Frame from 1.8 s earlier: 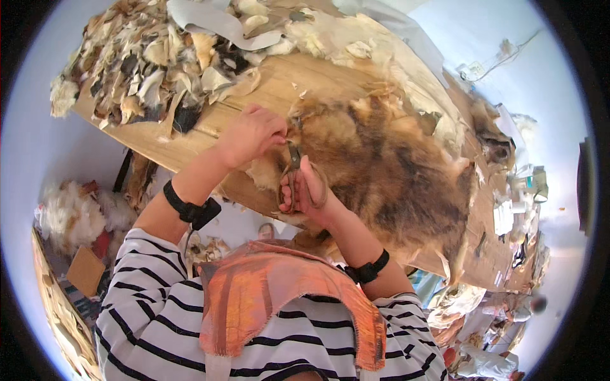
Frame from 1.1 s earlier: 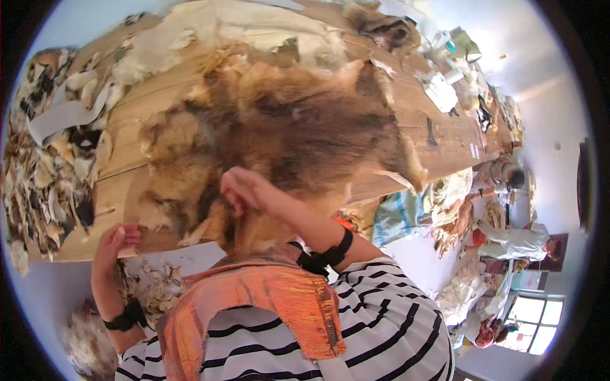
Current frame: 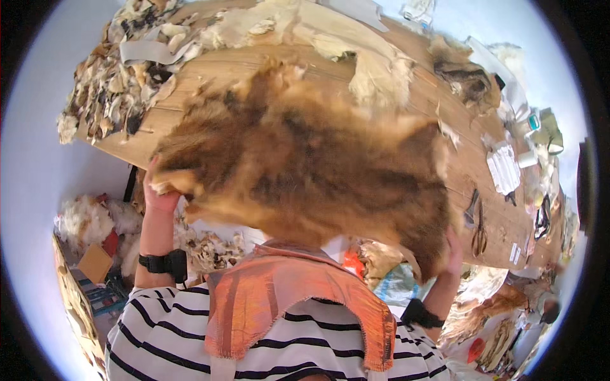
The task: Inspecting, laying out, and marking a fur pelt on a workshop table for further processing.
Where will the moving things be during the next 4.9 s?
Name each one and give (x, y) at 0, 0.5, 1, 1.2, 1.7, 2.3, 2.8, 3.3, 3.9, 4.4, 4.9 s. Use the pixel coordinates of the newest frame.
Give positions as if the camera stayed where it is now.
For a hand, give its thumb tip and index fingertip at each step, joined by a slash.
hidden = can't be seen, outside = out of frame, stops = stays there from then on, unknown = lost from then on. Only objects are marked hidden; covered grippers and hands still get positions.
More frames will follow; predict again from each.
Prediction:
large brown fur pelt with cream underside: (305, 162) (309, 145) (309, 152) (305, 148) (319, 116) stops
tan and dark fur pelt with cream underside: (319, 38) (319, 38) (319, 38) (319, 38) (319, 38) (319, 38) (329, 50) (314, 114) (306, 161) (294, 146) (360, 152)
left hand: (158, 157)/(174, 150) (162, 70)/(184, 63) (234, 128)/(230, 104) (228, 131)/(226, 107) (89, 138)/(101, 106) (231, 30)/(230, 27) (242, 16)/(235, 20) (158, 114)/(162, 108) (175, 141)/(174, 137) (178, 85)/(175, 84) (333, 195)/(351, 177)
right hand: (451, 227)/(441, 222) (485, 169)/(482, 154) (390, 185)/(400, 165) (392, 185)/(402, 165) (556, 207)/(555, 197) (442, 86)/(442, 84) (409, 75)/(409, 75) (444, 173)/(452, 161) (413, 207)/(428, 183) (349, 188)/(358, 163) (342, 184)/(348, 168)

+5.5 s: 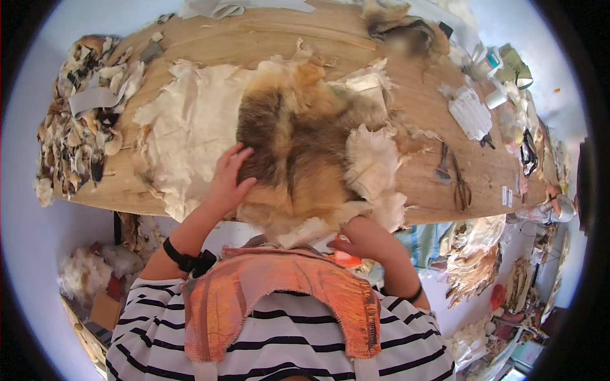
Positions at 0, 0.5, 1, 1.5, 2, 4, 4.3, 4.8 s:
large brown fur pelt with cream underside: (205, 129) (205, 129) (205, 129) (205, 129) (205, 129) (251, 244) (265, 261) (270, 344)
tan and dark fur pelt with cream underside: (310, 148) (317, 156) (318, 147) (316, 154) (342, 126) (416, 31) stops
left hand: (252, 179)/(250, 150) (252, 158)/(256, 152) (277, 147)/(297, 151) (273, 184)/(280, 169) (181, 138)/(204, 120) (232, 284)/(239, 275) (241, 301)/(240, 295) (248, 325)/(255, 326)
right hand: (324, 233)/(320, 210) (392, 199)/(400, 182) (294, 195)/(329, 143) (322, 183)/(333, 132) (388, 119)/(385, 96) (291, 270)/(296, 257) (301, 301)/(301, 290) (308, 349)/(312, 339)

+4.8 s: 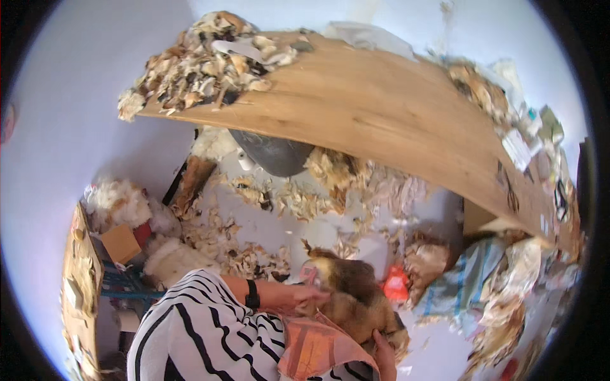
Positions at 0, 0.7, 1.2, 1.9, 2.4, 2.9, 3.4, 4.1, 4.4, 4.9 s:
large brown fur pelt with cream underside: (353, 300) (364, 282) (383, 264) (374, 270) (376, 270) (391, 256) (401, 248) (384, 268) (385, 265) (381, 262)
left hand: (323, 284)/(326, 292) (344, 253)/(344, 259) (360, 243)/(360, 247) (351, 261)/(342, 269) (355, 258)/(351, 264) (376, 239)/(376, 241) (388, 231)/(383, 233) (373, 250)/(367, 261) (376, 248)/(370, 261) (367, 244)/(354, 254)
right hand: (373, 332)/(375, 327) (375, 298)/(379, 296) (389, 285)/(384, 284) (380, 289)/(368, 292) (364, 294)/(356, 293) (381, 283)/(379, 284) (394, 273)/(395, 276) (366, 298)/(359, 302) (363, 298)/(361, 300) (376, 294)/(366, 297)

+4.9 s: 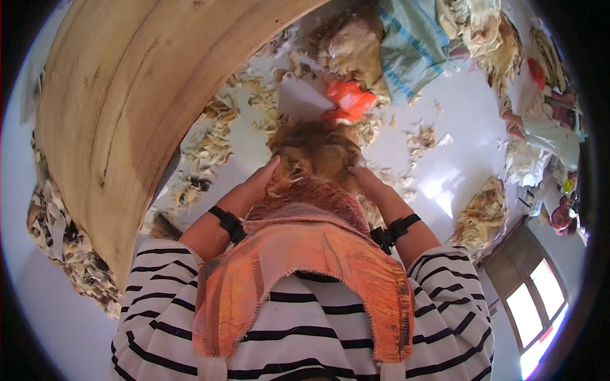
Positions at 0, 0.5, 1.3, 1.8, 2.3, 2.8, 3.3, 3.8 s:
large brown fur pelt with cream underside: (315, 152) (323, 152) (329, 168) (329, 177) (360, 187) (43, 293) (78, 156) (103, 136)
left hand: (282, 156)/(287, 168) (291, 173)/(295, 180) (294, 184)/(297, 191) (289, 197)/(289, 202) (331, 197)/(332, 198) (98, 302)/(93, 284) (95, 228)/(90, 211) (111, 220)/(120, 209)
right hand: (348, 170)/(344, 178) (351, 175)/(344, 178) (351, 211)/(349, 209) (354, 204)/(352, 203) (422, 178)/(411, 170) unknown

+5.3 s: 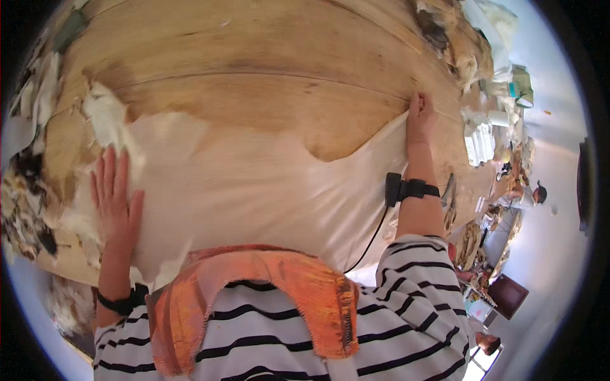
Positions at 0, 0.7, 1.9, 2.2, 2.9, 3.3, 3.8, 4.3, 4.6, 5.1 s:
large brown fur pelt with cream underside: (253, 200) (226, 188) (202, 189) (193, 179) (240, 169) (238, 194) (249, 168) (261, 181) (265, 168) (268, 127)
left hand: (134, 189)/(121, 153) (81, 135)/(79, 134) (78, 225)/(70, 221) (79, 209)/(73, 204) (72, 157)/(59, 161) (143, 196)/(121, 173) (96, 199)/(82, 183) (124, 248)/(125, 240) (97, 218)/(100, 219) (104, 106)/(102, 106)
right hand: (407, 95)/(411, 95) (406, 85)/(411, 84) (414, 88)/(417, 85) (418, 93)/(419, 88) (412, 107)/(416, 98) (350, 189)/(364, 164) (386, 200)/(394, 180) (381, 240)/(379, 231) (417, 198)/(415, 189) (403, 102)/(404, 96)

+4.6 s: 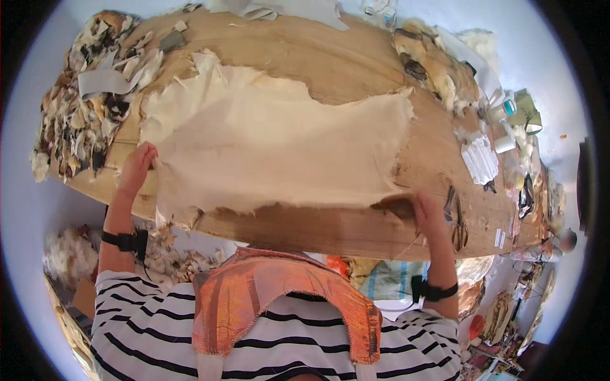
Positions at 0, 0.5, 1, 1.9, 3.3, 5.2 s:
large brown fur pelt with cream underside: (276, 148) (288, 136) (289, 133) (275, 131) (273, 166) (264, 158)
left hand: (152, 151)/(152, 155) (183, 96)/(181, 97) (266, 134)/(273, 109) (179, 99)/(176, 97) (223, 171)/(232, 150) (293, 184)/(309, 168)
right hand: (412, 200)/(411, 194) (394, 121)/(396, 118) (342, 123)/(347, 106) (407, 129)/(411, 126) (220, 226)/(205, 211) (278, 226)/(275, 220)

